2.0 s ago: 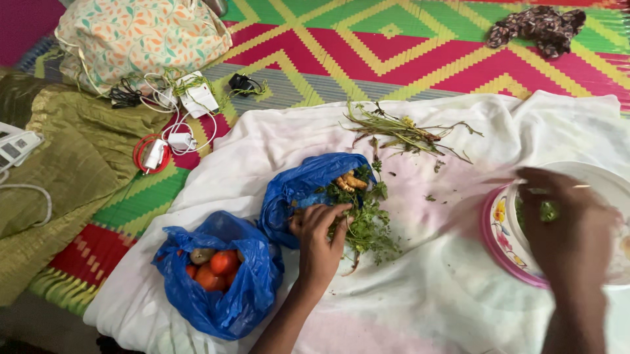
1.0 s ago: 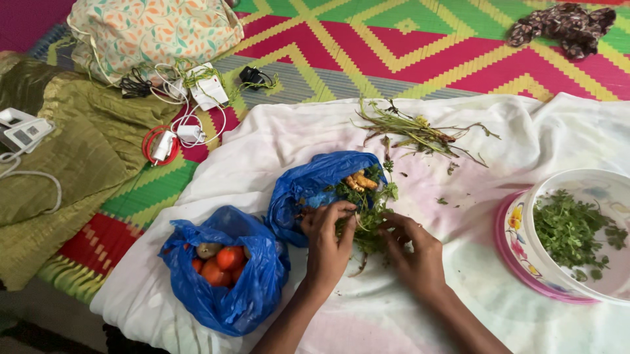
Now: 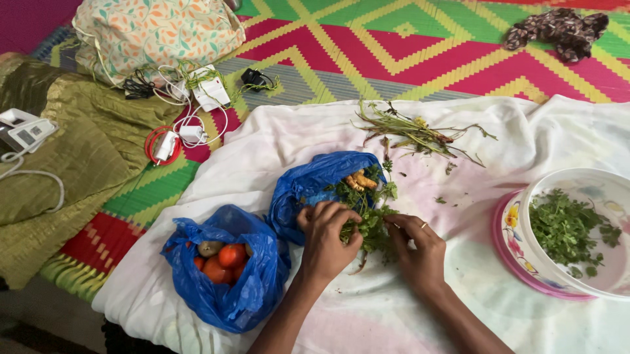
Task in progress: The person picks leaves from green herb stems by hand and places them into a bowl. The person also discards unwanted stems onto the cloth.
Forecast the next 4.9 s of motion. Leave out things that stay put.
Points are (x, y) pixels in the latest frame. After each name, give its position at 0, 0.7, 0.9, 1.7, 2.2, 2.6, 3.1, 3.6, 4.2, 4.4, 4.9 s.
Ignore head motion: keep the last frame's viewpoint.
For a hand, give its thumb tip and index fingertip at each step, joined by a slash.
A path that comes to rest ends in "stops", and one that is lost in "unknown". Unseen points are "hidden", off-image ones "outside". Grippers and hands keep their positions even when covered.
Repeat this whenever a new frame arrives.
left hand: (357, 231)/(357, 222) (352, 222)/(349, 217) (351, 219)/(347, 216) (360, 222)/(356, 219) (353, 222)/(351, 214) (351, 224)/(355, 215) (359, 222)/(359, 215) (361, 225)/(360, 217) (353, 220)/(350, 214) (351, 216)/(345, 209) (356, 219)/(348, 211)
right hand: (390, 227)/(387, 215) (385, 229)/(395, 206) (384, 230)/(389, 209) (385, 231)/(389, 205) (392, 228)/(400, 205) (393, 228)/(397, 217) (382, 234)/(377, 218) (378, 236)/(378, 226) (376, 250)/(373, 240) (377, 244)/(375, 237) (430, 210)/(428, 202)

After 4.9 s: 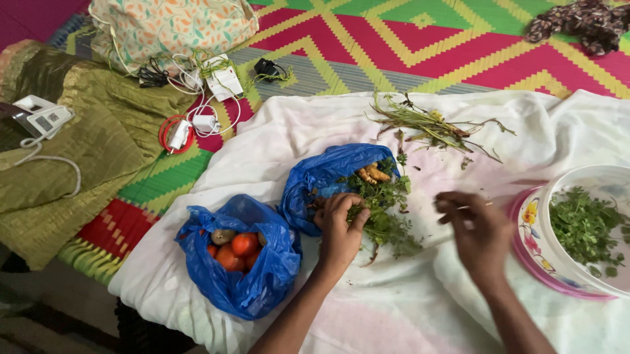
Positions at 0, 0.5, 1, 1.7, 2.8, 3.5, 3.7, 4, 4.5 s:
left hand: (368, 212)/(361, 204) (368, 210)/(361, 204) (374, 222)/(378, 213) (375, 225)/(382, 221) (367, 207)/(365, 203) (365, 214)/(366, 197) (366, 213)/(361, 190) (369, 217)/(364, 191) (369, 217)/(367, 194)
right hand: (445, 204)/(443, 196) outside/(623, 192) (401, 230)/(394, 215) (394, 237)/(391, 222) (577, 183)/(588, 183) (475, 196)/(475, 188) (413, 219)/(412, 210) (413, 216)/(411, 208) (409, 226)/(407, 217)

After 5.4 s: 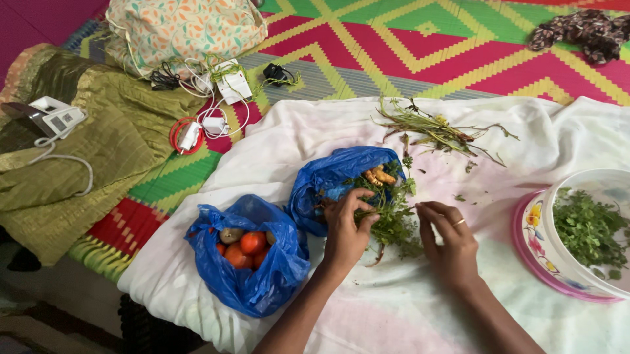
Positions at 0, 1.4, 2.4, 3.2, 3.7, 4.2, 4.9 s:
left hand: (376, 217)/(370, 194) (375, 220)/(374, 198) (361, 212)/(358, 203) (376, 210)/(372, 203) (381, 217)/(380, 209) (381, 224)/(384, 215) (375, 217)/(381, 214)
right hand: (423, 218)/(419, 205) (409, 237)/(405, 226) (404, 248)/(402, 245) (625, 194)/(621, 195) (439, 209)/(440, 200) (408, 225)/(404, 211) (416, 237)/(408, 225)

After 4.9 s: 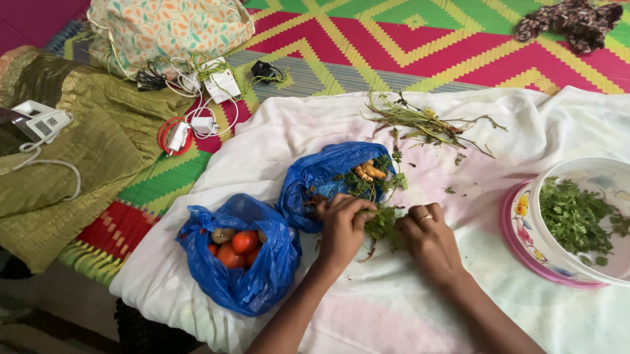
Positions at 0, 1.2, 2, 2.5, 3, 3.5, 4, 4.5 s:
left hand: (368, 214)/(374, 210) (374, 214)/(373, 206) (377, 223)/(380, 220) (375, 221)/(382, 223) (361, 212)/(373, 214) (372, 211)/(369, 206) (378, 217)/(377, 213) (383, 220)/(383, 217)
right hand: (409, 233)/(400, 221) (401, 220)/(401, 203) (402, 223)/(400, 206) (397, 232)/(388, 213) (402, 231)/(396, 225) (573, 182)/(574, 179) (426, 215)/(435, 190) (400, 231)/(395, 214)

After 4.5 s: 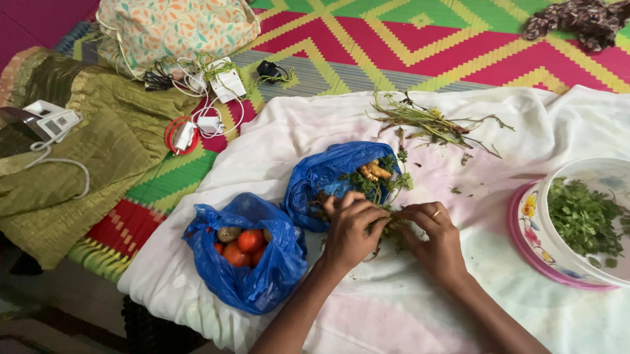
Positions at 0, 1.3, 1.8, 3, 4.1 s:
bunch of leafy green coriander: (389, 225) (384, 221) (388, 223) (383, 207) (380, 207)
left hand: (386, 220)/(386, 216) (366, 200)/(365, 194) (388, 225)/(389, 208) (369, 210)/(366, 192) (365, 202)/(359, 185)
right hand: (403, 230)/(399, 213) (480, 193)/(489, 175) (402, 224)/(401, 215) (397, 224)/(414, 189) (400, 231)/(394, 217)

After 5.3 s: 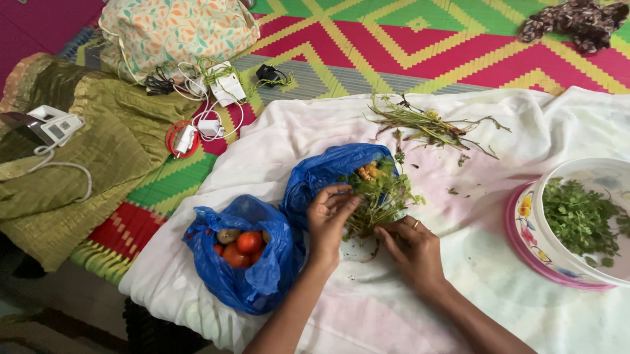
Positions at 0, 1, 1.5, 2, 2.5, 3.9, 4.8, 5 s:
bunch of leafy green coriander: (378, 204) (381, 208) (379, 208) (381, 210) (384, 208) (382, 209) (387, 211) (389, 212)
left hand: (356, 201)/(350, 189) (364, 209)/(358, 194) (363, 206)/(353, 191) (365, 208)/(355, 192) (369, 210)/(357, 193) (364, 205)/(352, 189) (383, 218)/(370, 196) (380, 216)/(366, 195)
right hand: (384, 233)/(383, 226) (400, 220)/(396, 210) (408, 219)/(402, 210) (400, 219)/(400, 203) (399, 229)/(394, 218) (594, 186)/(602, 177) (398, 223)/(398, 211) (408, 220)/(405, 212)

